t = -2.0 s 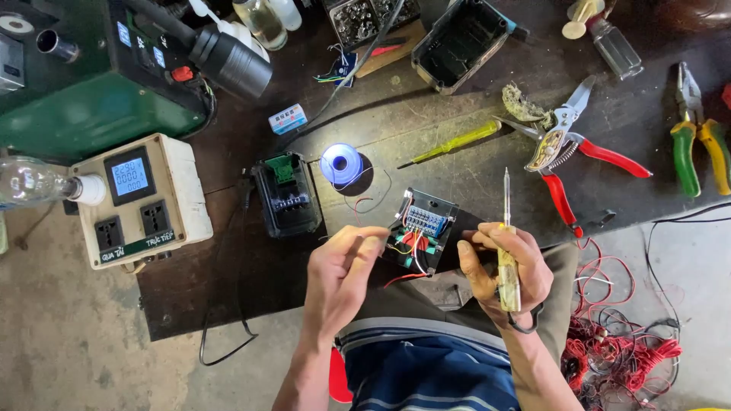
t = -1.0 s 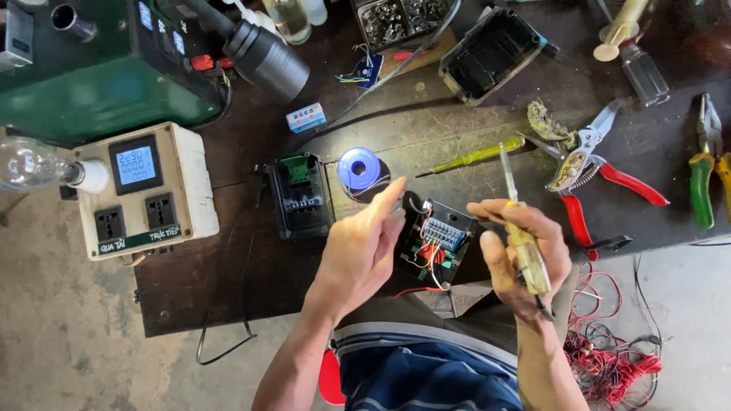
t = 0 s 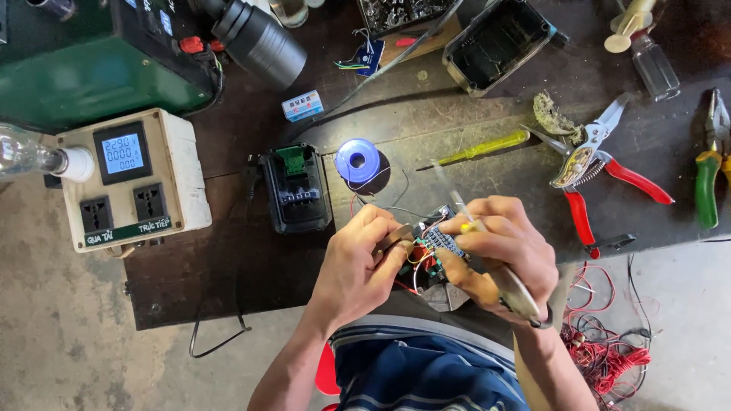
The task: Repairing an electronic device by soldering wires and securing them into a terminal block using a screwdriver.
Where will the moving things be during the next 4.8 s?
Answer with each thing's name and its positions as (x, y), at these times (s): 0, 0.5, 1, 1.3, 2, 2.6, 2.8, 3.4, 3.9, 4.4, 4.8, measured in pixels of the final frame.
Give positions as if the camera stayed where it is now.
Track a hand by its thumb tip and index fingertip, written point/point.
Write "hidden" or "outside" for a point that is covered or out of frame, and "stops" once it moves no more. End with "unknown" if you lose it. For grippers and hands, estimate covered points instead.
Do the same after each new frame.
yellow-handled soldering iron: (484, 247) (447, 238) (452, 227) (504, 234) (467, 256) (448, 258) (443, 256) (444, 246) (446, 247) (446, 245) (541, 275)
black housing with circuit board and wires: (434, 249) (429, 256) (430, 254) (433, 248) (421, 255) (415, 258) (414, 258) (415, 257) (417, 256) (418, 256) (432, 250)
metal tweezers: (389, 239) (390, 244) (392, 244) (387, 246) (338, 245) (351, 249) (350, 248) (354, 247) (356, 246) (356, 245) (361, 240)
left hand: (404, 242)/(407, 241) (407, 241)/(410, 244) (405, 241)/(411, 241) (393, 254)/(394, 242) (330, 254)/(329, 233) (355, 257)/(342, 245) (354, 257)/(344, 245) (358, 254)/(348, 244) (359, 252)/(352, 243) (361, 250)/(351, 242) (370, 246)/(358, 237)
right hand: (435, 252)/(458, 242) (424, 232)/(413, 229) (420, 225)/(428, 221) (463, 230)/(483, 224) (438, 254)/(448, 255) (414, 254)/(417, 256) (419, 251)/(415, 254) (426, 245)/(420, 243) (429, 242)/(424, 240) (429, 241)/(423, 242) (557, 293)/(524, 261)

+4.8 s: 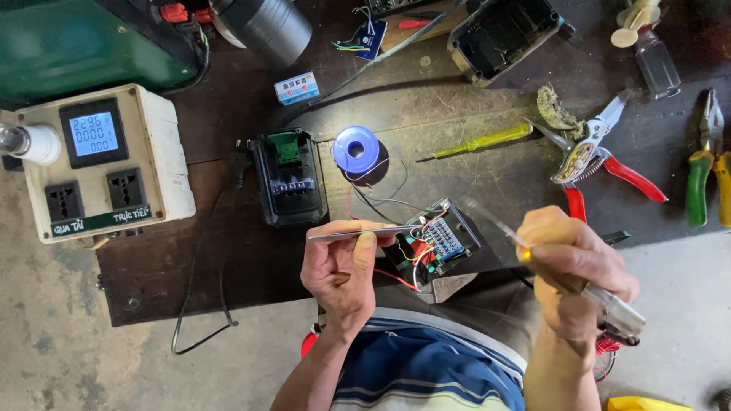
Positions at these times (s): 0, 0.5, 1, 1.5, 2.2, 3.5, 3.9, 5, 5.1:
yellow-handled soldering iron: (551, 271) (523, 291) (514, 288) (505, 279) stops
metal tweezers: (362, 232) (364, 226) (362, 219) (362, 217) (362, 218) (362, 219) (362, 217) (362, 207) (363, 207)
left hand: (371, 238)/(359, 229) (374, 228)/(366, 221) (377, 223)/(361, 213) (373, 219)/(360, 213) (376, 221)/(363, 213) (379, 220)/(363, 214) (383, 220)/(364, 213) (373, 207)/(364, 201) (373, 207)/(364, 201)
right hand: (569, 289)/(532, 257) (496, 279)/(506, 263) (483, 264)/(493, 262) (475, 254)/(483, 255) stops

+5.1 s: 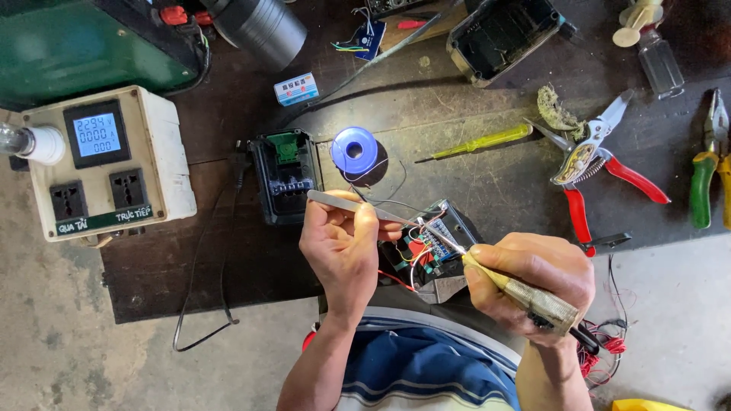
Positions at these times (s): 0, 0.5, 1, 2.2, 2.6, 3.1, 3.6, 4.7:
yellow-handled soldering iron: (498, 279) (497, 279) (500, 280) (507, 278) (556, 249) (551, 235) stops
right hand: (471, 252)/(475, 257) (472, 252)/(476, 257) (471, 255)/(480, 256) (477, 253)/(487, 255) (552, 243)/(557, 237) (537, 229)/(548, 219) stops

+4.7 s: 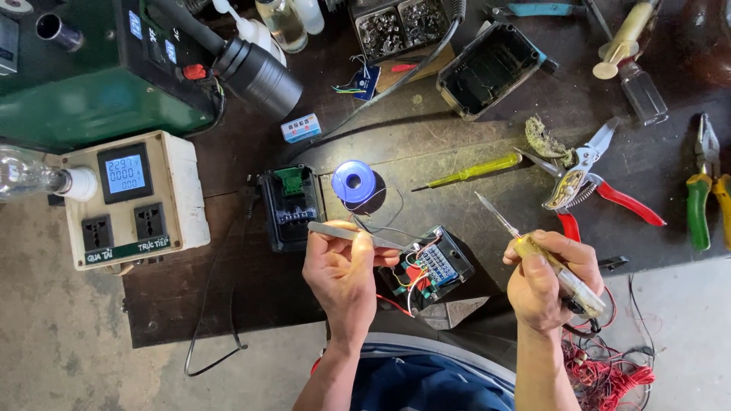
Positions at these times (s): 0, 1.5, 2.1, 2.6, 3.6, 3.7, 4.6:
yellow-handled soldering iron: (540, 255) (539, 257) (543, 257) (545, 265) (511, 286) stops
black housing with circuit board and wires: (429, 268) (429, 268) (441, 266) (444, 270) (437, 269) (438, 268) (427, 271)
metal tweezers: (359, 236) (332, 248) (402, 252) (395, 256) (400, 234) (401, 232) (379, 255)
left hand: (366, 237)/(358, 235) (327, 251)/(332, 239) (412, 249)/(413, 256) (402, 255)/(418, 251) (416, 248)/(420, 246) (416, 248)/(420, 245) (392, 261)/(404, 253)
right hand: (531, 255)/(539, 240) (530, 256)/(537, 242) (532, 258)/(537, 246) (514, 257)/(526, 254) (467, 288)/(492, 279) (466, 286)/(490, 277) (461, 288)/(492, 276)

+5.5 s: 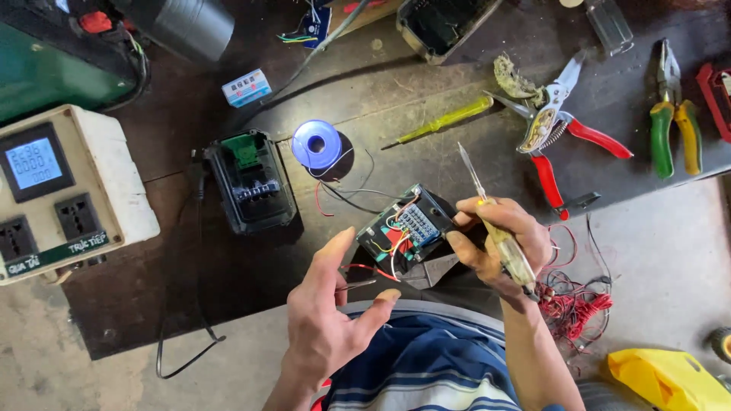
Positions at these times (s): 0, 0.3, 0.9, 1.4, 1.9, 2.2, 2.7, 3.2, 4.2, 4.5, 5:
yellow-handled soldering iron: (497, 228) (498, 224) (509, 236) (508, 237) (508, 239) (507, 236) (506, 238) (510, 255) (494, 283) (495, 292) (477, 291)
metal tweezers: (352, 285) (340, 297) (373, 322) (407, 336) (369, 335) (357, 276) (363, 269) (363, 257) (373, 290) (392, 309) (400, 309)
left hand: (390, 294)/(349, 237) (373, 297)/(351, 268) (397, 294)/(392, 285) (437, 298)/(438, 291) (386, 301)/(394, 291) (387, 265)/(390, 262) (385, 257)/(391, 247) (374, 246)/(381, 244) (393, 281)/(394, 275) (403, 282)/(406, 276) (416, 285)/(420, 280)
right hand: (453, 233)/(481, 213) (448, 229)/(483, 205) (467, 242)/(499, 219) (465, 245)/(497, 222) (463, 249)/(497, 221) (463, 246)/(497, 220) (457, 247)/(492, 218) (452, 259)/(500, 240) (453, 281)/(492, 277) (433, 297)/(482, 285) (426, 292)/(464, 292)

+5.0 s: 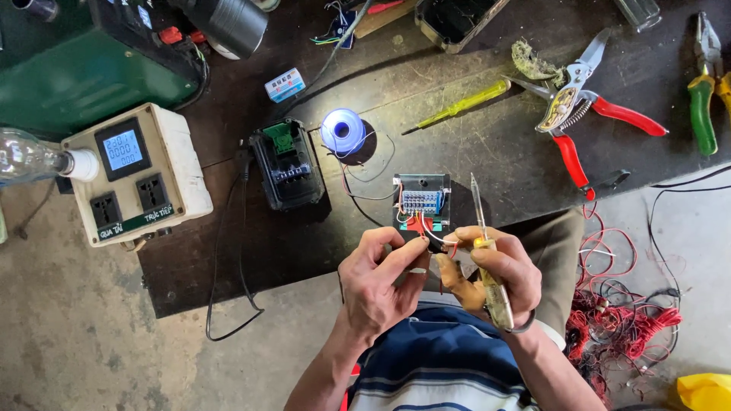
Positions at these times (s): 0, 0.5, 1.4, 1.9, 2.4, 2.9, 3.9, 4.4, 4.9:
yellow-handled soldering iron: (488, 260) (498, 247) (499, 227) (502, 222) (521, 227) (521, 252) (493, 244) (491, 242) (500, 237)
black housing with circuit board and wires: (420, 211) (420, 209) (419, 207) (419, 207) (420, 207) (420, 207) (421, 206) (423, 208) (433, 204)
metal tweezers: (409, 271) (411, 260) (413, 276) (397, 268) (400, 267) (398, 267) (401, 265) (348, 259) (385, 231)
left hand: (425, 250)/(428, 244) (427, 243)/(426, 239) (424, 240)/(429, 235) (434, 242)/(431, 232) (425, 248)/(435, 231) (429, 244)/(435, 236) (422, 240)/(424, 233) (371, 264)/(386, 232) (400, 238)/(405, 210)
right hand: (438, 262)/(474, 260) (444, 256)/(486, 239) (446, 236)/(494, 212) (450, 225)/(495, 200) (460, 238)/(514, 203) (454, 256)/(493, 243) (462, 260)/(484, 244) (452, 238)/(482, 241) (459, 234)/(491, 235)

